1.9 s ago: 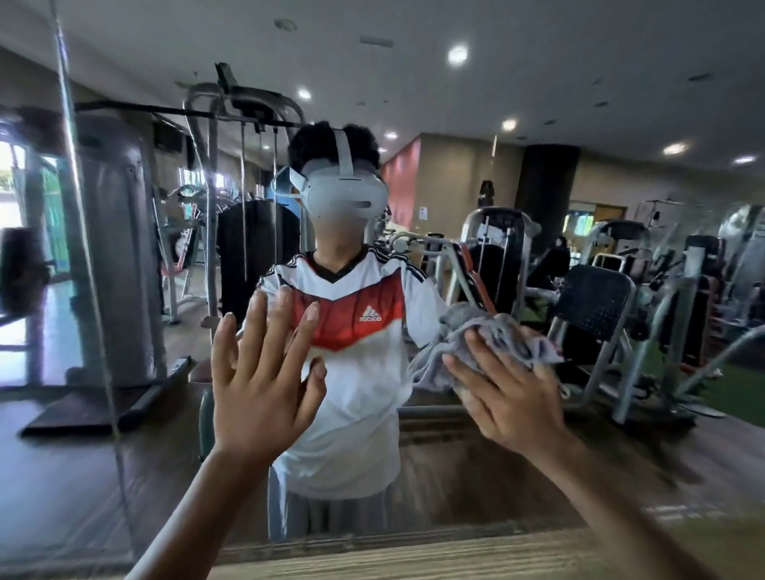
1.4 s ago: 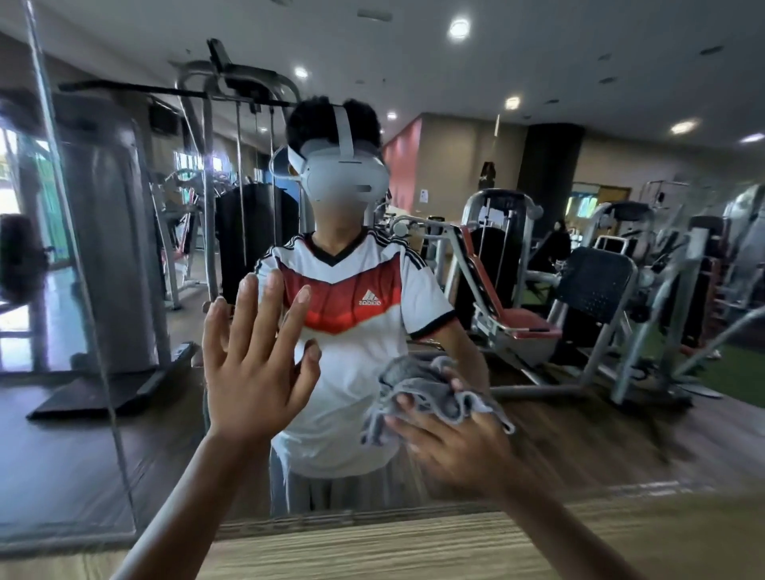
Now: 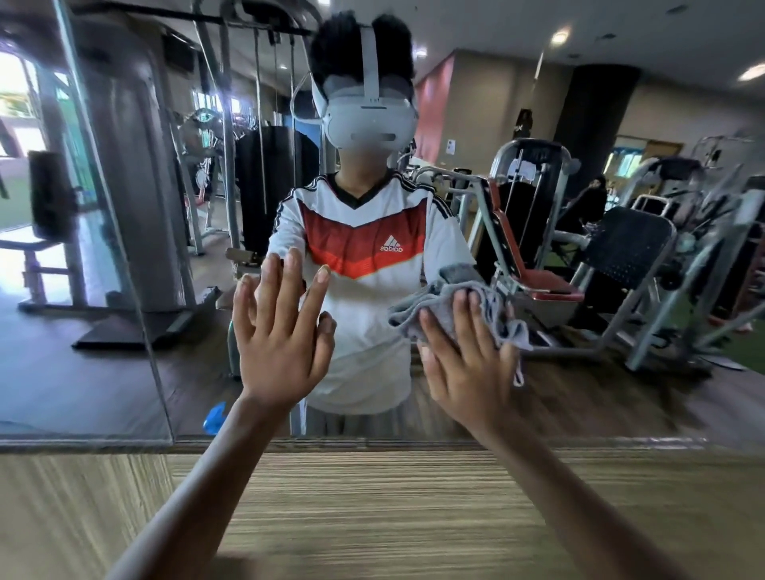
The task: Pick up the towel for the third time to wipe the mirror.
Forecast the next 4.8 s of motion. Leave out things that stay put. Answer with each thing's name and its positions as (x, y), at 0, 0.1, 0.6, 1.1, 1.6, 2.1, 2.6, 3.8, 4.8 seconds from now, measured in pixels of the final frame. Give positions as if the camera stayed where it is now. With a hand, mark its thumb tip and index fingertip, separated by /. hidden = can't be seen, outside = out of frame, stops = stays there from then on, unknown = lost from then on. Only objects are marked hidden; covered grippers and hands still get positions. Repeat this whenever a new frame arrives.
grey towel: (457, 317) (409, 352) (459, 304) (479, 242) (501, 107) outside outside outside outside
left hand: (322, 311)/(316, 264) (323, 310)/(317, 264) (334, 319)/(324, 274) (338, 287)/(331, 235) (343, 191)/(326, 130) (328, 72)/(326, 10) outside outside outside
right hand: (427, 340)/(424, 302) (382, 389)/(365, 357) (424, 327)/(425, 286) (446, 268)/(442, 223) (457, 148)/(451, 82) (498, 1)/outside outside outside outside

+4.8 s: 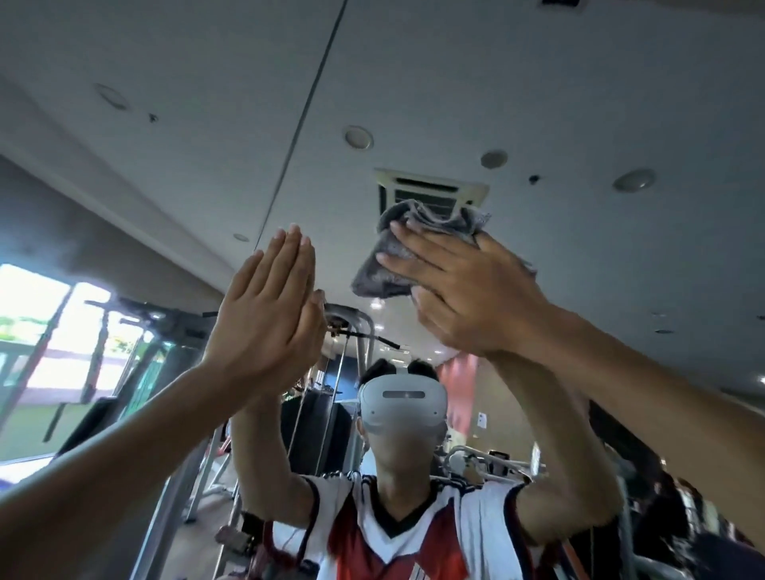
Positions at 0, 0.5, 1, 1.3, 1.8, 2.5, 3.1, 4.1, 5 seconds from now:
grey towel: (430, 249) (421, 306) (413, 323) (459, 217) (471, 260) (405, 373) (374, 507) outside outside
left hand: (312, 294)/(303, 238) (311, 295)/(300, 240) (313, 293)/(299, 239) (312, 296)/(300, 242) (284, 366)/(285, 307) (250, 462)/(258, 389) (217, 547)/(230, 465) outside outside
right hand: (415, 283)/(384, 247) (411, 350)/(377, 314) (398, 367)/(362, 330) (424, 240)/(415, 202) (435, 285)/(429, 244) (363, 403)/(362, 345) (336, 548)/(336, 472) outside outside

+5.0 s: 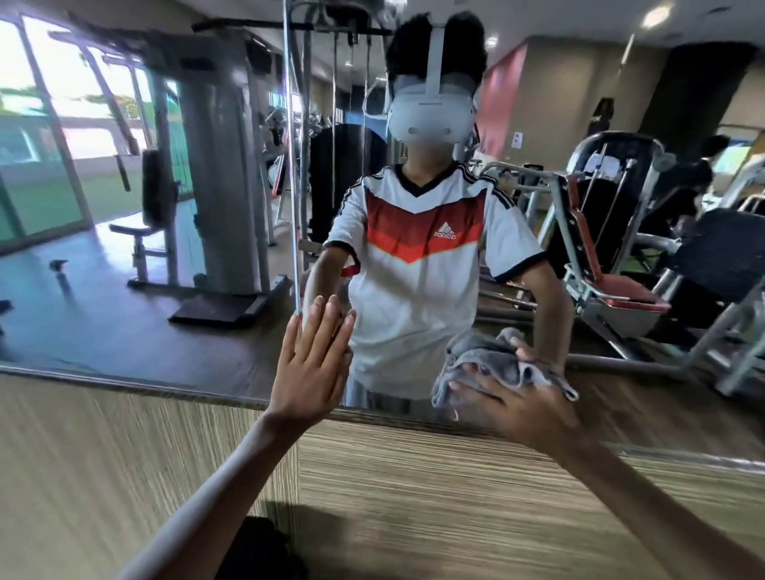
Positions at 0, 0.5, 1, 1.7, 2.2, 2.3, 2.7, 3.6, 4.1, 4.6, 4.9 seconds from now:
grey towel: (496, 371) (468, 393) (442, 366) (482, 186) outside outside outside outside outside outside outside
left hand: (346, 349)/(349, 308) (346, 343)/(347, 304) (359, 285)/(356, 241) (344, 170)/(341, 121) (355, 20)/outside outside outside outside outside (351, 37)/outside (348, 117)/(310, 61)
right hand: (483, 385)/(452, 365) (458, 406)/(421, 392) (429, 382)/(400, 363) (462, 218)/(439, 178) (490, 39)/outside outside outside outside outside outside outside

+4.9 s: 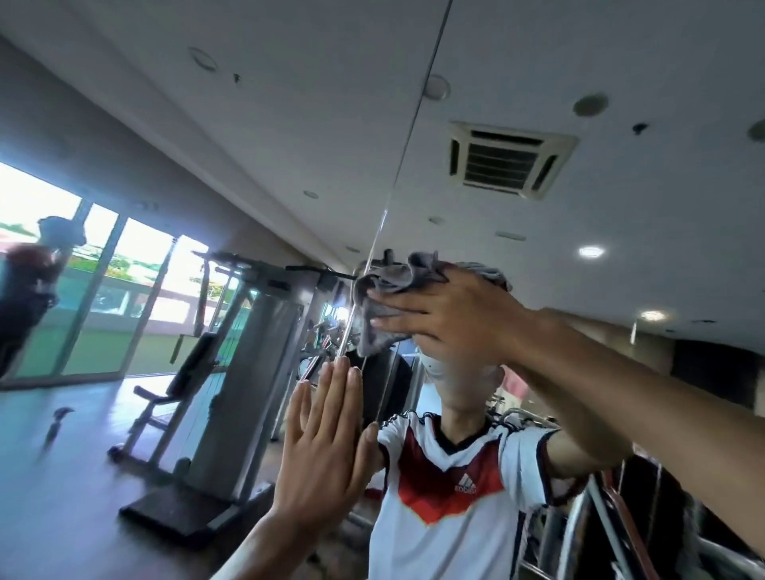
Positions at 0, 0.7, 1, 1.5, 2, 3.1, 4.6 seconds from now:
grey towel: (416, 297) (475, 332) (403, 362) (363, 418) (365, 472) outside outside
left hand: (368, 421)/(350, 369) (346, 483)/(327, 428) (347, 524)/(323, 464) outside outside outside outside
right hand: (413, 330)/(378, 316) (458, 365)/(425, 344) (372, 402)/(359, 354) (349, 464)/(335, 412) (344, 505)/(329, 452) outside outside

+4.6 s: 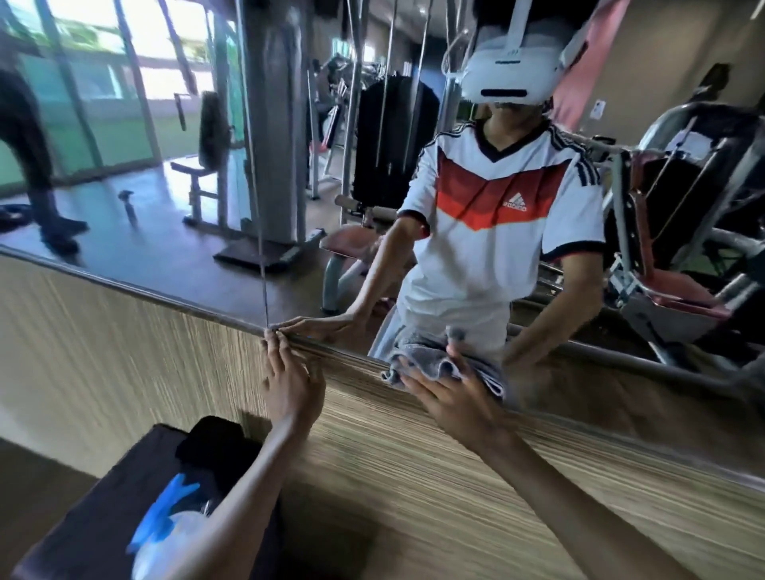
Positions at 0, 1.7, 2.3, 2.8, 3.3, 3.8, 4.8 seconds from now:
grey towel: (442, 368) (575, 412) outside outside outside outside outside
left hand: (312, 363)/(279, 335) (412, 377)/(367, 364) (572, 432)/(508, 400) (627, 447)/(562, 419) outside/(741, 416) outside outside
right hand: (428, 378)/(404, 360) (561, 432)/(537, 406) outside/(745, 471) (741, 493)/(718, 467) outside outside outside

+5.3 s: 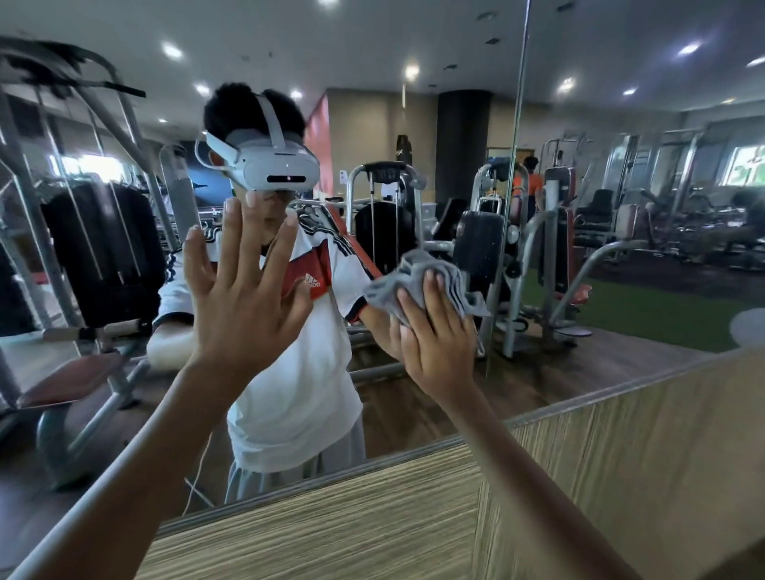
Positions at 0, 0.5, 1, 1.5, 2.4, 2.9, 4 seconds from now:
grey towel: (426, 292) (417, 210) (450, 75) outside outside outside outside
left hand: (298, 271)/(282, 209) (301, 275)/(282, 217) (294, 170)/(277, 114) (257, 67)/(244, 4) outside outside outside
right hand: (410, 314)/(408, 279) (393, 236)/(395, 198) (412, 97)/(433, 46) outside outside outside outside

